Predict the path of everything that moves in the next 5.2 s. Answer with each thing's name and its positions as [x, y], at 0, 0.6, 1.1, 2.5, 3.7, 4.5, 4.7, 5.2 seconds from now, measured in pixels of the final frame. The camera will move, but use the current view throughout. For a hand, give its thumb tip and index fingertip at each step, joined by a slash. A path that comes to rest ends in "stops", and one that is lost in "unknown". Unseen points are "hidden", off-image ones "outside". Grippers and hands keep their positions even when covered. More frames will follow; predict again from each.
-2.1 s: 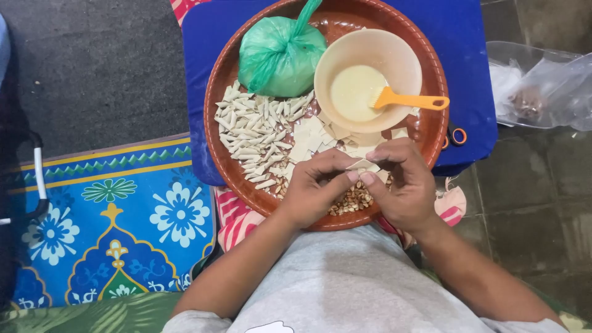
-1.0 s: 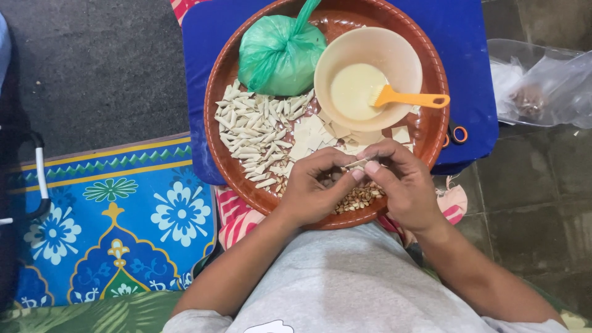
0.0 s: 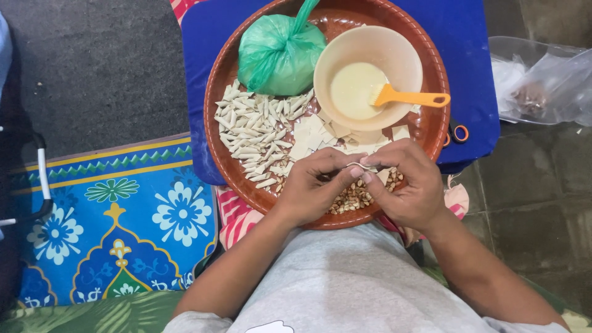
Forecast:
small pale dough wrapper: [360, 166] [368, 167] [364, 162] [352, 154] [354, 155] [353, 161] stops
left hand: [362, 172]/[364, 160] [361, 181]/[360, 167] [355, 169]/[357, 162] [345, 164]/[344, 148] [349, 165]/[346, 155] [358, 175]/[351, 158] stops
right hand: [364, 173]/[367, 161] [367, 170]/[369, 159] [366, 166]/[372, 152] [361, 157]/[363, 151] [364, 161]/[362, 152] stops

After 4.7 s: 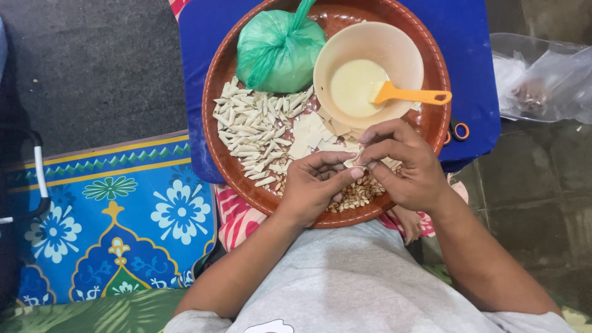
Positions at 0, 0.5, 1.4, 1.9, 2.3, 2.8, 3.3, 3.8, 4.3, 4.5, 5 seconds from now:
right hand: [368, 161]/[360, 161] [367, 162]/[361, 160] [367, 163]/[363, 151] [360, 168]/[357, 158] [360, 171]/[358, 158] [356, 170]/[355, 158] [367, 164]/[365, 159] [366, 167]/[358, 171] [364, 170]/[359, 163] [361, 172]/[358, 160] [360, 173]/[362, 162]

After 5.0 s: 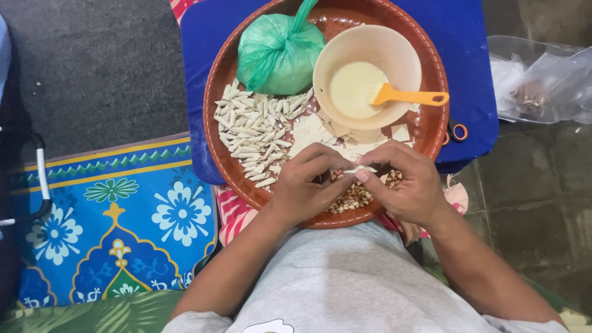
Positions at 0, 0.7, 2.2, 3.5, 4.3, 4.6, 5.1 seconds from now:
small pale dough wrapper: [359, 170] [359, 165] [343, 154] [291, 163] hidden hidden hidden
left hand: [352, 173]/[352, 165] [354, 174]/[352, 167] [334, 157]/[337, 155] [285, 160]/[288, 156] [284, 132]/[293, 109] [286, 143]/[294, 119] [270, 150]/[267, 132]
right hand: [359, 174]/[360, 164] [358, 174]/[357, 163] [357, 159]/[352, 156] [360, 161]/[353, 159] [350, 168]/[343, 163] [320, 180]/[314, 166] [314, 179]/[309, 149]

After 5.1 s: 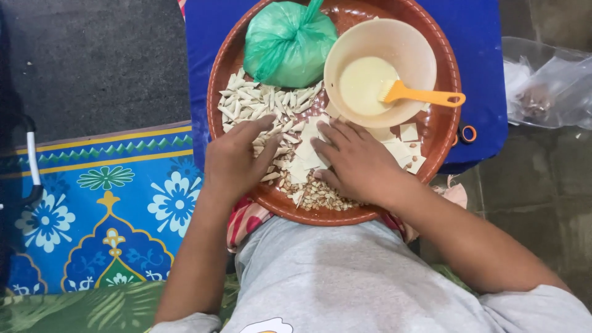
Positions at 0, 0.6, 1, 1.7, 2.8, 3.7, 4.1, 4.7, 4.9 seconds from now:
left hand: [276, 141]/[275, 123] [365, 254]/[373, 197] [210, 151]/[266, 70] [333, 180]/[338, 156] [339, 163]/[340, 144] [325, 150]/[333, 143] [343, 160]/[348, 142] [342, 160]/[342, 156] [334, 165]/[333, 148]
right hand: [319, 173]/[314, 142] [373, 179]/[358, 104] [296, 240]/[289, 177] [374, 159]/[385, 126] [377, 161]/[374, 143] [378, 153]/[382, 145] [376, 157]/[371, 150] [371, 155]/[370, 140] [374, 154]/[385, 133]

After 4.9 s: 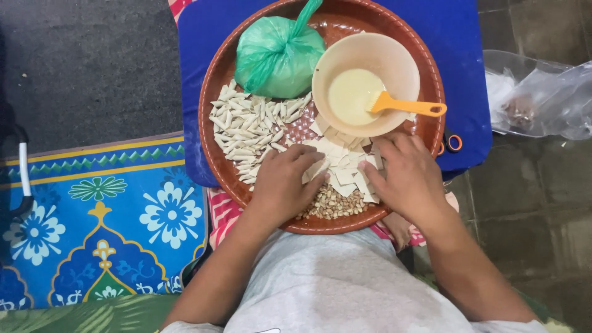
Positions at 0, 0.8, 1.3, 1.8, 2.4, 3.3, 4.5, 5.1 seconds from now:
left hand: [324, 174]/[323, 158] [324, 169]/[331, 141] [317, 162]/[322, 136] [320, 162]/[324, 148] [333, 166]/[334, 157] [330, 184]/[329, 171] [333, 169]/[338, 159] [336, 180]/[336, 178]
right hand: [363, 163]/[374, 143] [349, 179]/[348, 147] [349, 170]/[349, 146] [347, 169]/[351, 156] [353, 167]/[349, 162] [367, 151]/[368, 148] [357, 165]/[355, 155] [355, 163]/[357, 150]

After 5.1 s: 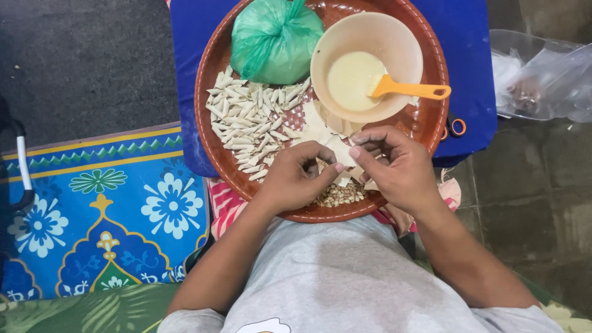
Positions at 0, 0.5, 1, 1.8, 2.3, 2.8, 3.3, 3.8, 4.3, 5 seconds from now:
small pale dough wrapper: [342, 154] [330, 149] [317, 145] [330, 149] [332, 150] [334, 151] [340, 156] [345, 155] [348, 159] [344, 156]
left hand: [334, 170]/[333, 167] [317, 154]/[316, 147] [307, 153]/[311, 136] [318, 162]/[321, 143] [324, 164]/[324, 144] [323, 164]/[324, 145] [329, 163]/[331, 151] [336, 165]/[333, 152] [339, 165]/[333, 152] [339, 166]/[330, 143]
right hand: [353, 151]/[356, 139] [345, 171]/[338, 165] [343, 189]/[341, 179] [342, 157]/[340, 152] [338, 153]/[336, 154] [335, 159]/[332, 158] [336, 164]/[351, 131] [345, 166]/[347, 156] [346, 173]/[351, 158] [345, 168]/[351, 152]

